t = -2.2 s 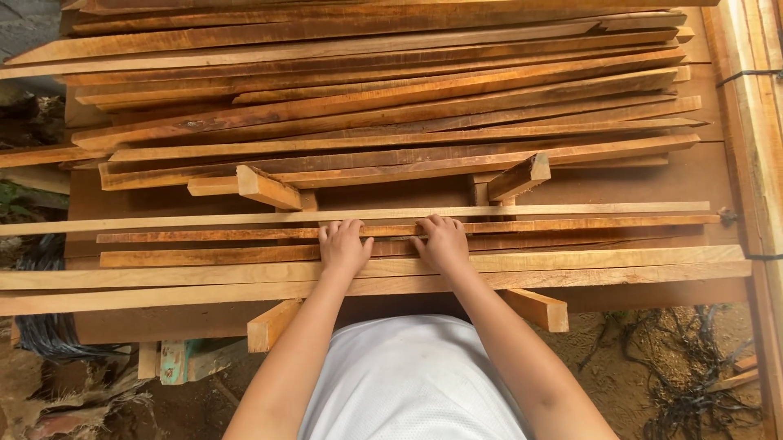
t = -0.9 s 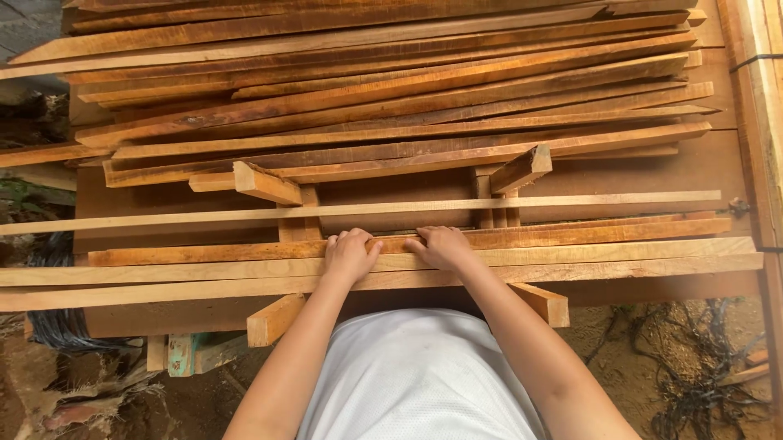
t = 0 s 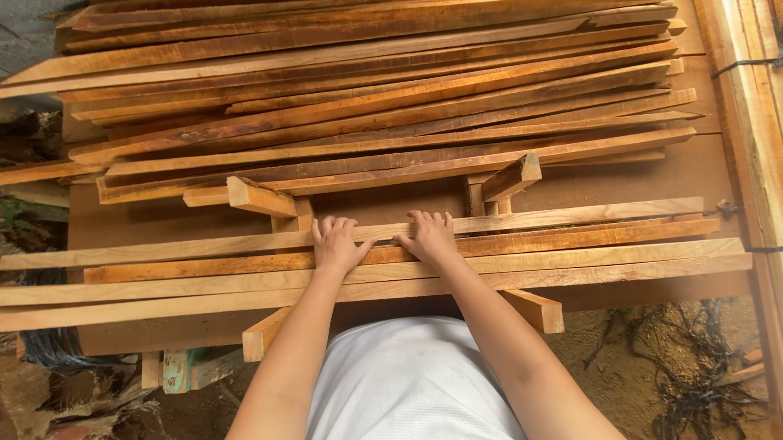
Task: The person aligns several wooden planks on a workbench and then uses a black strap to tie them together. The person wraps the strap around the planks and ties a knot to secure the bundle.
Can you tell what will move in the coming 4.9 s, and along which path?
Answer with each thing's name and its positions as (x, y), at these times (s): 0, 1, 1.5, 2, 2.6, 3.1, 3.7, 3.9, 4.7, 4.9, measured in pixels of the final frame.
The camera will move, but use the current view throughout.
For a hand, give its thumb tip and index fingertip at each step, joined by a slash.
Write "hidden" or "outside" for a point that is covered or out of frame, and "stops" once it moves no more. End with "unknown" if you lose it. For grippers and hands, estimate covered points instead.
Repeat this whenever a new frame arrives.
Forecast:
pale wooden plank: (373, 232) (381, 251) (386, 250) (387, 250) (378, 254) (380, 252) (383, 251) hidden hidden hidden
left hand: (371, 241)/(356, 225) (382, 261)/(365, 245) (385, 300)/(376, 239) (386, 297)/(373, 241) (387, 299)/(372, 243) (387, 298)/(374, 240) (385, 300)/(374, 242) (390, 296)/(384, 293) (362, 275)/(383, 275) (363, 272)/(387, 274)
right hand: (398, 237)/(412, 218) (404, 251)/(410, 242) (395, 300)/(402, 236) (407, 298)/(403, 239) (385, 247)/(416, 251) (382, 255)/(412, 247) (399, 306)/(400, 241) (384, 268)/(400, 240) (367, 272)/(390, 244) (394, 269)/(400, 249)

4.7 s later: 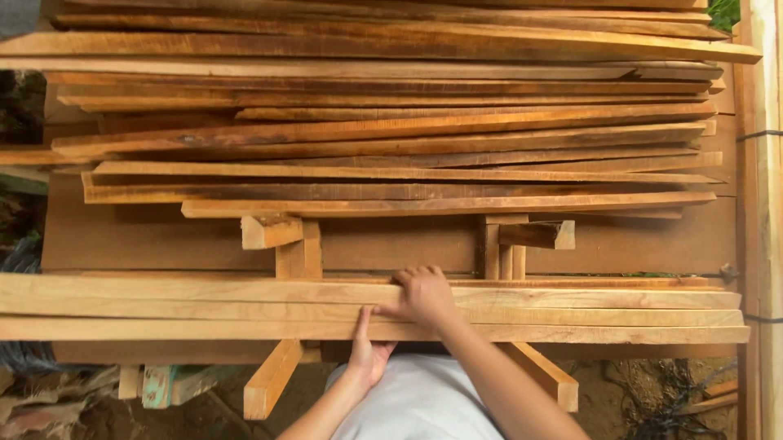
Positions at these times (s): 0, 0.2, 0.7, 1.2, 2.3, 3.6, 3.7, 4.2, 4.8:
bundle of wooden planks: (373, 310) (380, 313) (383, 313) (382, 270) (368, 270) (384, 269) (382, 268) (376, 264) (375, 264)
left hand: (363, 309)/(383, 308) (366, 309)/(389, 308) (339, 322)/(353, 315) (334, 268)/(340, 260) (334, 269)/(356, 259) (329, 259)/(347, 265) (332, 257)/(347, 262) (304, 261)/(322, 257) (319, 258)/(334, 256)
right hand: (372, 311)/(396, 279) (401, 314)/(408, 291) (473, 314)/(453, 310) (466, 259)/(448, 271) (358, 269)/(373, 239) (404, 299)/(404, 240) (402, 300)/(403, 238) (343, 255)/(378, 244) (358, 253)/(386, 242)

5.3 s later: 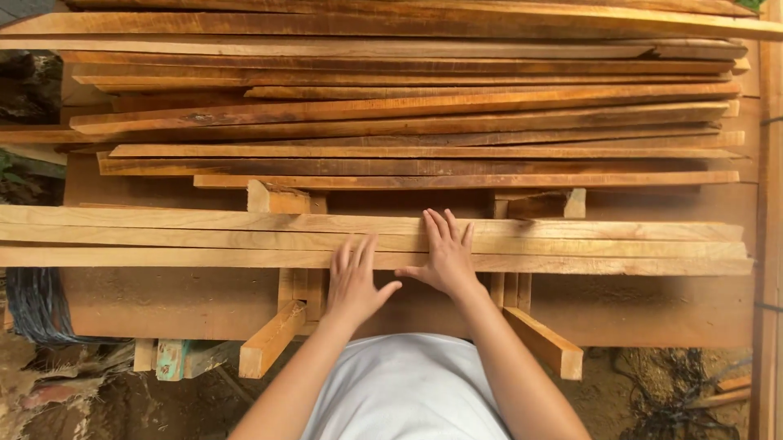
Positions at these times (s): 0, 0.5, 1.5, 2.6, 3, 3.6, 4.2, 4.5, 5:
bundle of wooden planks: (385, 243) (387, 243) (383, 228) (399, 225) (375, 235) (339, 240) (350, 231) (341, 223) (341, 223)
left hand: (396, 285)/(376, 237) (390, 276)/(390, 216) (392, 271)/(372, 209) (280, 259)/(272, 197) (203, 265)/(225, 271) (175, 235)/(217, 244) (190, 251)/(219, 264) (195, 276)/(193, 274) (46, 313)/(31, 311)
right hand: (401, 276)/(423, 214) (423, 278)/(418, 217) (412, 274)/(416, 211) (326, 268)/(328, 201) (220, 246)/(226, 214) (179, 234)/(230, 212) (187, 228)/(199, 199) (97, 291)/(102, 285) (71, 301)/(69, 294)

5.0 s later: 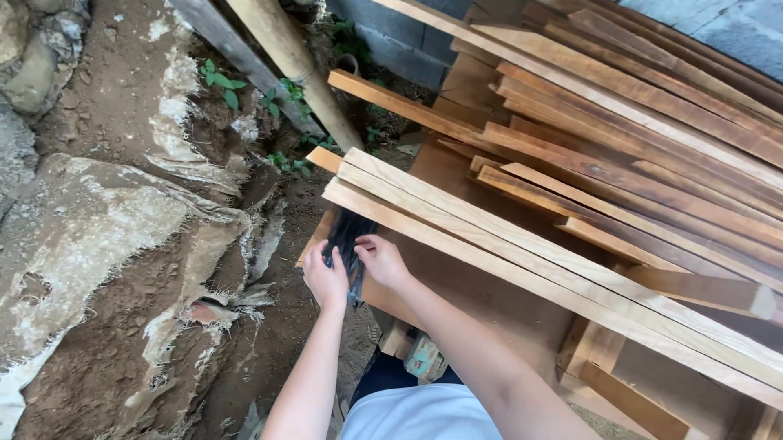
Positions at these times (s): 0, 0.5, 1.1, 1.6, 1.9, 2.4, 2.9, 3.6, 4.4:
black strap: hidden (351, 242) (449, 247) (558, 245) (549, 245) (537, 252) (539, 268) (552, 276) (555, 264)
left hand: (337, 250)/(327, 242) (338, 254)/(339, 252) (407, 275)/(405, 276) (482, 273)/(486, 270) (513, 287)/(514, 278) (516, 277)/(521, 271) (510, 283)/(519, 279) (532, 313)/(545, 330) (561, 324)/(568, 351)
right hand: (359, 250)/(357, 242) (345, 230)/(353, 231) (452, 248)/(450, 255) (568, 235)/(569, 224) (570, 242)/(568, 238) (550, 232)/(541, 251) (547, 260)/(546, 264) (588, 281)/(591, 259) (584, 275)/(586, 268)

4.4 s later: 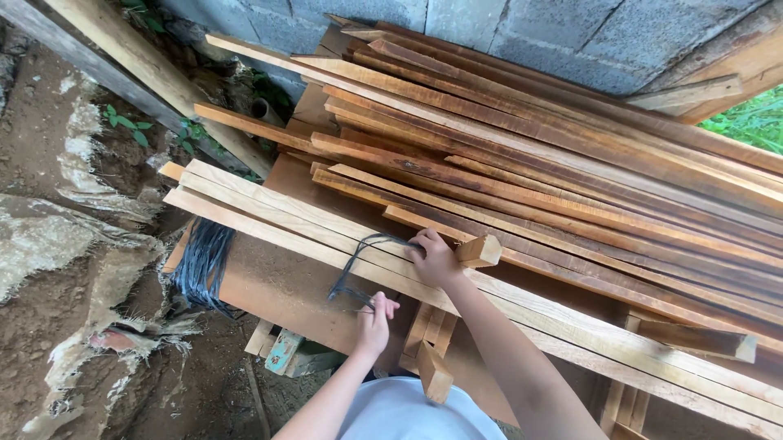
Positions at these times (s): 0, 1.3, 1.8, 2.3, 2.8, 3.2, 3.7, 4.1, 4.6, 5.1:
black strap: (373, 242) (392, 219) (418, 227) (419, 235) (405, 218) (394, 223) (399, 226) (411, 235) (417, 233) (412, 240)
left hand: (378, 294)/(387, 320) (403, 231)/(401, 241) (443, 206)/(436, 237) (440, 197)/(439, 221) (418, 232)/(420, 244) (405, 226)/(415, 245) (416, 253)/(417, 256) (426, 224)/(418, 234) (442, 215)/(421, 228) (400, 246)/(402, 218)
right hand: (407, 251)/(408, 244) (414, 225)/(409, 231) (419, 244)/(420, 246) (429, 226)/(426, 226) (414, 210)/(408, 213) (426, 238)/(406, 225) (412, 232)/(408, 233) (415, 241)/(412, 239) (421, 234)/(416, 243) (420, 230)/(414, 242)

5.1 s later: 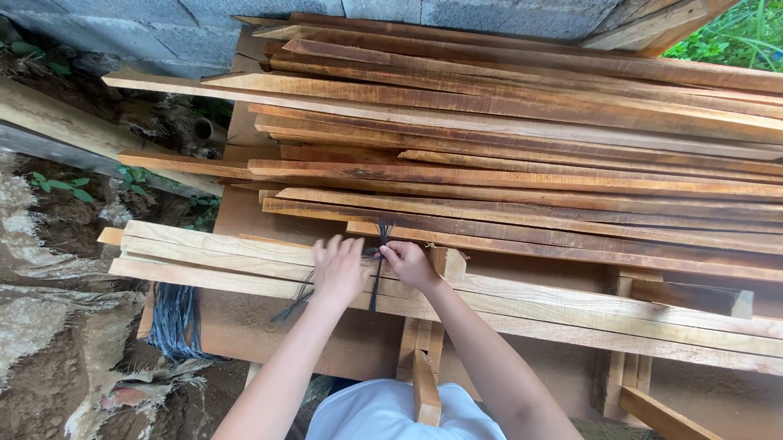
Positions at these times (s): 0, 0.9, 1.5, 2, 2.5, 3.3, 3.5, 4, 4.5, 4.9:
left hand: (367, 272)/(361, 240) (381, 267)/(378, 265) (374, 263)/(377, 262) (377, 270)/(379, 268) (380, 269)/(382, 268) (375, 269)/(378, 267) (375, 269)/(377, 267) (376, 269)/(378, 268) (376, 269)/(377, 269) (375, 272)/(376, 274)
right hand: (383, 250)/(380, 264) (382, 248)/(381, 259) (384, 263)/(376, 261) (386, 268)/(385, 272) (379, 281)/(389, 273) (392, 270)/(389, 266) (392, 265)/(392, 272) (398, 265)/(394, 260) (390, 268)/(391, 267) (388, 245)/(391, 256)

